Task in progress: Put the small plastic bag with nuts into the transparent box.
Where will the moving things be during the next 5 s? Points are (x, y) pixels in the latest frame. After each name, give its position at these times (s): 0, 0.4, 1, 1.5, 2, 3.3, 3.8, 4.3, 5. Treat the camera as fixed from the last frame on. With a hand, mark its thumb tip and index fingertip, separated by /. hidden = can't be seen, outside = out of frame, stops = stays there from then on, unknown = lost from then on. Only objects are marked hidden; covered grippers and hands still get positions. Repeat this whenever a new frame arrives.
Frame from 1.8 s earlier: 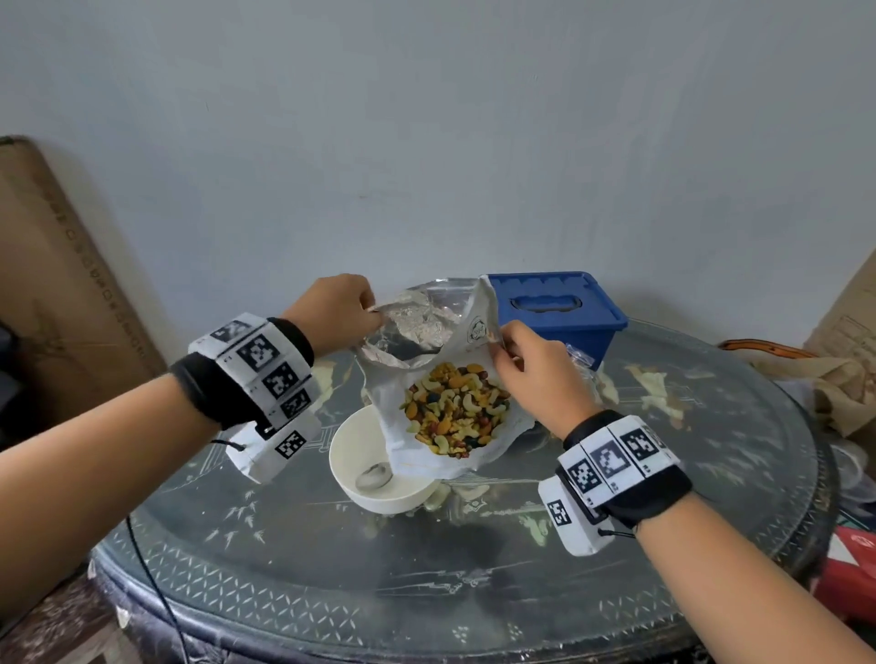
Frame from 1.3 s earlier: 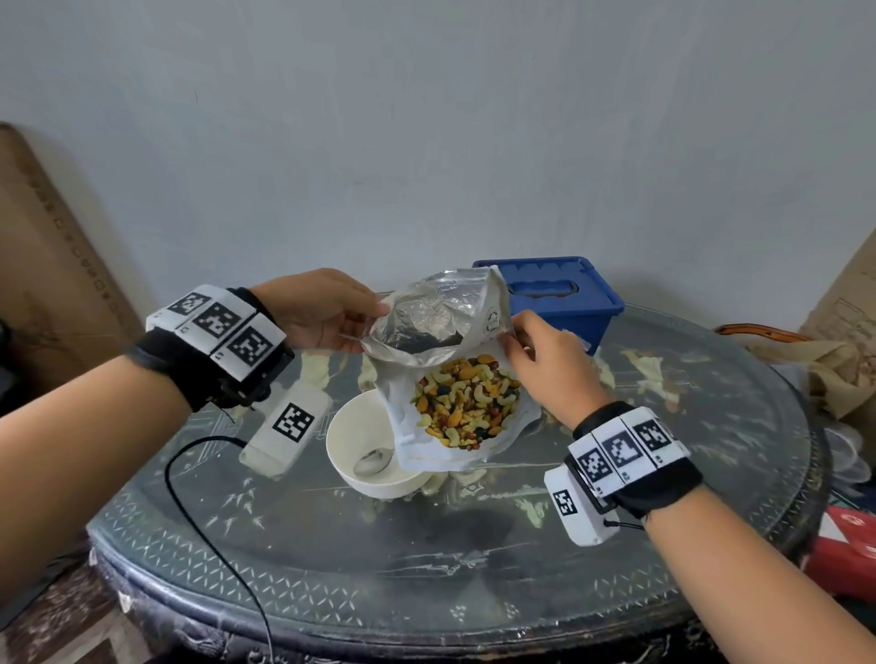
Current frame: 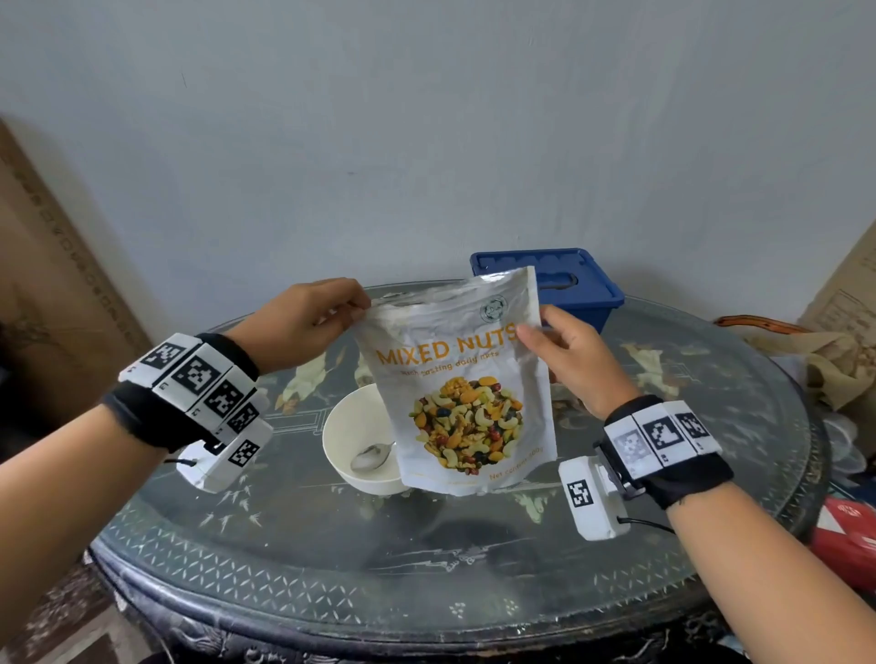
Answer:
mixed nuts pouch: (461, 386) (461, 399) (456, 435) (469, 453) (463, 464) (460, 471) (462, 471) (465, 472) (439, 412)
left hand: (357, 310)/(370, 311) (380, 319)/(383, 299) (376, 355)/(375, 356) (381, 385)/(382, 386) (416, 392)/(408, 392) (442, 396)/(445, 396) (453, 392)/(451, 396) (434, 396)/(429, 399) (370, 307)/(369, 314)
right hand: (517, 326)/(507, 323) (519, 318)/(509, 308) (518, 339)/(516, 343) (521, 359)/(519, 359) (509, 371)/(506, 375) (467, 395)/(472, 397) (476, 387)/(481, 393) (476, 398)/(508, 405) (508, 324)/(506, 325)

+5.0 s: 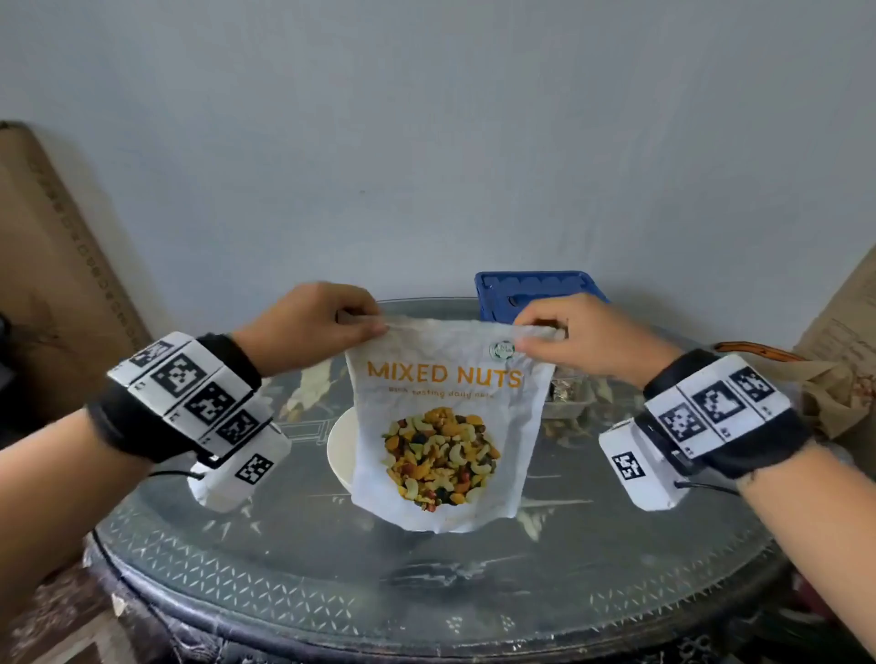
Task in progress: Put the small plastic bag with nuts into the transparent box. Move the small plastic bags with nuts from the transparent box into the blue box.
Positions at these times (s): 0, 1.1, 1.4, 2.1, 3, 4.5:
mixed nuts pouch: (445, 424) (425, 302) (424, 299) stops
white bowl with spoon: (342, 449) (342, 449) (342, 449) (342, 449) (391, 383) (432, 364)
blue plastic box: (527, 318) (527, 318) (527, 318) (527, 318) (527, 318) (579, 298)
blue lid with handle: (539, 290) (539, 290) (539, 290) (539, 290) (539, 290) (580, 245)
left hand: (383, 322)/(383, 328) (382, 260)/(388, 253) (388, 267)/(385, 238) (360, 408)/(356, 385) (363, 379)/(351, 365) (543, 275)/(520, 256)
right hand: (513, 342)/(511, 343) (460, 261)/(462, 249) (461, 269)/(469, 244) (436, 411)/(452, 387) (422, 377)/(433, 372) (637, 266)/(648, 266)

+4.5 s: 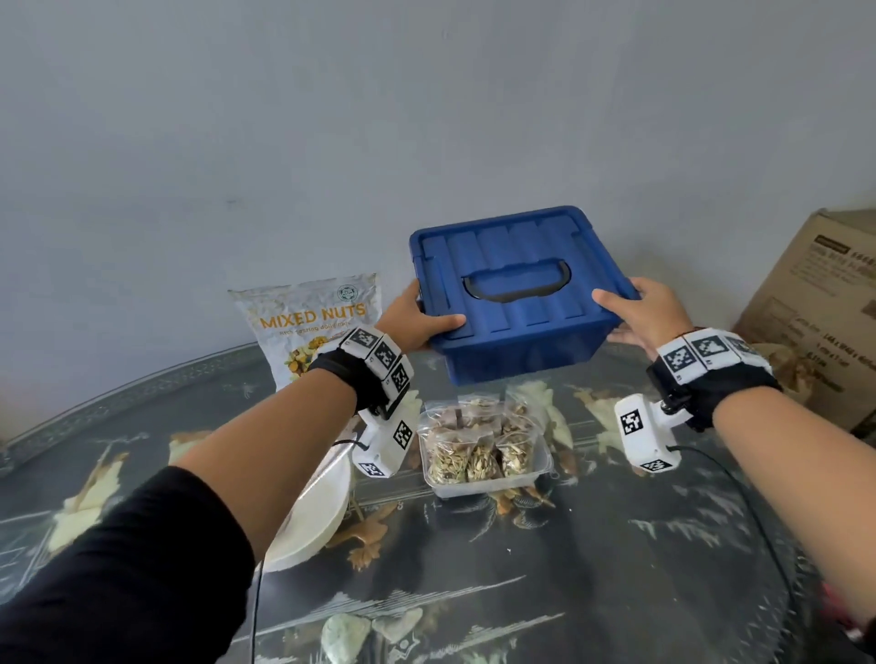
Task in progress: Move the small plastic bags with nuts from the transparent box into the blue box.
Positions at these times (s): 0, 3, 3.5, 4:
blue plastic box: (523, 348) outside stops
blue lid with handle: (517, 275) (686, 554) (704, 614) (704, 614)
right hand: (592, 291)/(603, 288) (767, 573)/(786, 551) (657, 444)/(655, 406) (478, 443)/(466, 416)

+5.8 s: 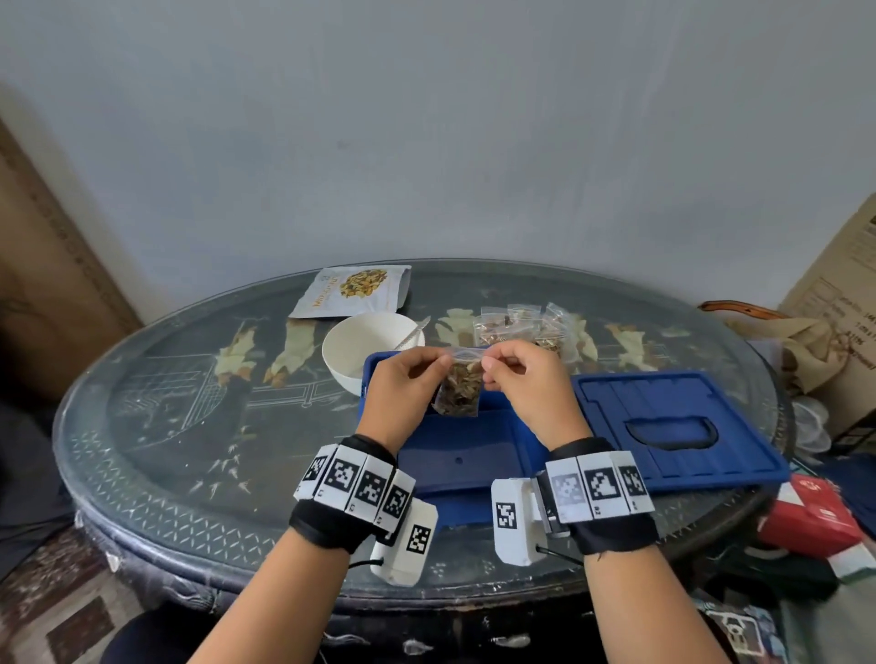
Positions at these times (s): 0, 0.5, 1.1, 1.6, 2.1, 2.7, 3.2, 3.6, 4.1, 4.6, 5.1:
small clear bag of nuts: (460, 383) (452, 400) (451, 411) (449, 414) (452, 418) (455, 424) (451, 420) (455, 419) (494, 360) (504, 401) (504, 389)
left hand: (447, 356)/(455, 356) (435, 372)/(440, 376) (437, 379)/(443, 380) (431, 383)/(441, 381) (445, 386)/(449, 388) (452, 397)/(454, 396) (449, 396)/(456, 390) (457, 393)/(456, 400) (487, 331)/(489, 335) (499, 384)/(503, 391) (497, 367)/(499, 369)
right hand: (490, 359)/(480, 356) (485, 374)/(474, 376) (470, 385)/(463, 382) (477, 386)/(467, 387) (474, 389)/(469, 387) (470, 394)/(466, 398) (473, 393)/(467, 394) (469, 395)/(466, 399) (527, 313)/(518, 311) (527, 320)/(517, 313) (529, 318)/(526, 324)

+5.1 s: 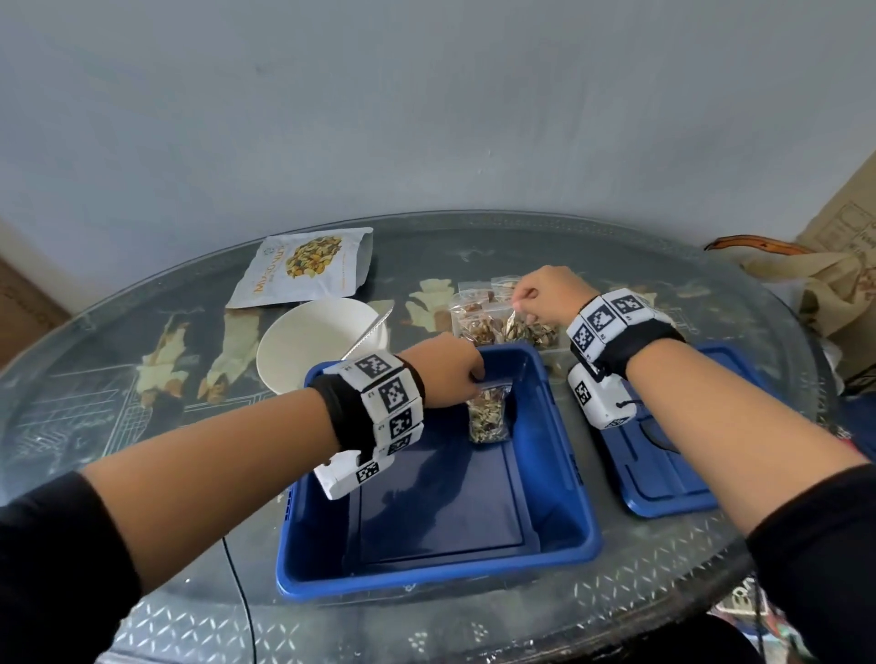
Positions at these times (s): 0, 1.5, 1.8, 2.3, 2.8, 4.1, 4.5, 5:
small clear bag of nuts: (489, 413) (491, 449) (491, 449) (491, 449) (491, 449) (491, 449) (491, 449) hidden
small clear bag of nuts: (527, 324) (445, 426) (453, 438) (466, 435) (460, 426) (478, 446) stops
small clear bag of nuts: hidden hidden hidden hidden hidden (533, 291) (445, 408) (384, 472)
left hand: (478, 378)/(482, 374) (454, 402)/(445, 405) (459, 418)/(457, 418) (446, 410)/(440, 409) (475, 402)/(467, 405) (462, 336)/(464, 330) (425, 353)/(438, 352) (360, 413)/(371, 425)
right hand: (517, 301)/(514, 307) (463, 400)/(459, 398) (460, 412)/(459, 411) (469, 413)/(486, 420) (535, 338)/(528, 337) (550, 258)/(545, 261) (468, 351)/(462, 353) (427, 423)/(416, 414)

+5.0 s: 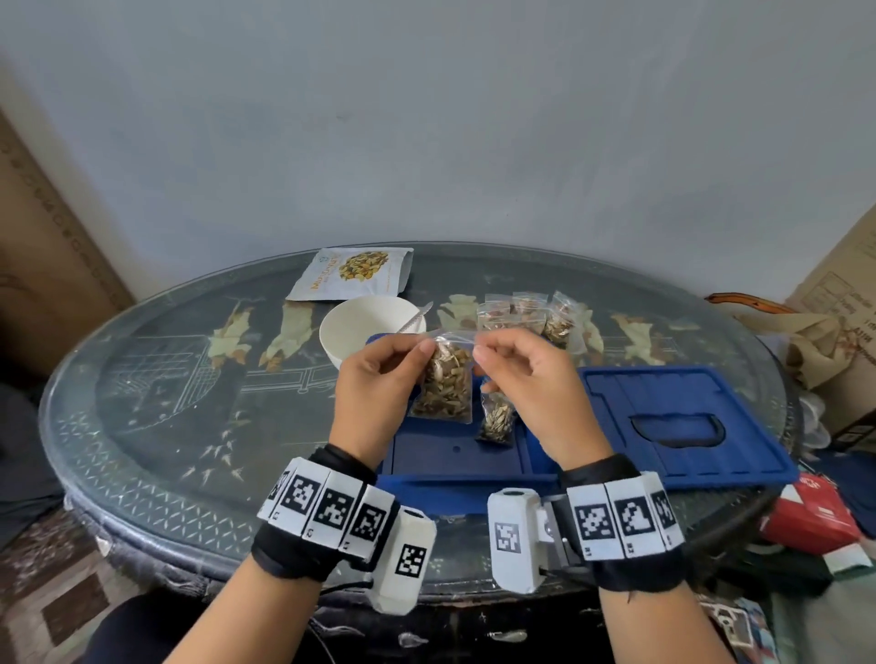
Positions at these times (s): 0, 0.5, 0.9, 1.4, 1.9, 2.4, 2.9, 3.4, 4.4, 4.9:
small clear bag of nuts: (445, 379) (449, 393) (442, 400) (446, 411) (455, 422) (457, 426) (456, 430) (460, 424) (457, 416) (448, 409)
left hand: (430, 340)/(442, 343) (430, 359)/(438, 358) (427, 361)/(436, 360) (429, 371)/(435, 371) (442, 377)/(449, 384) (449, 389)/(456, 390) (461, 391)/(462, 397) (445, 391)/(452, 389) (439, 384)/(447, 385) (441, 381)/(438, 389)
right hand: (477, 350)/(472, 339) (482, 362)/(473, 360) (470, 371)/(464, 366) (475, 376)/(466, 373) (476, 381)/(469, 382) (473, 392)/(465, 388) (472, 394)/(463, 396) (477, 394)/(466, 389) (474, 386)/(466, 383) (468, 383)/(464, 385)

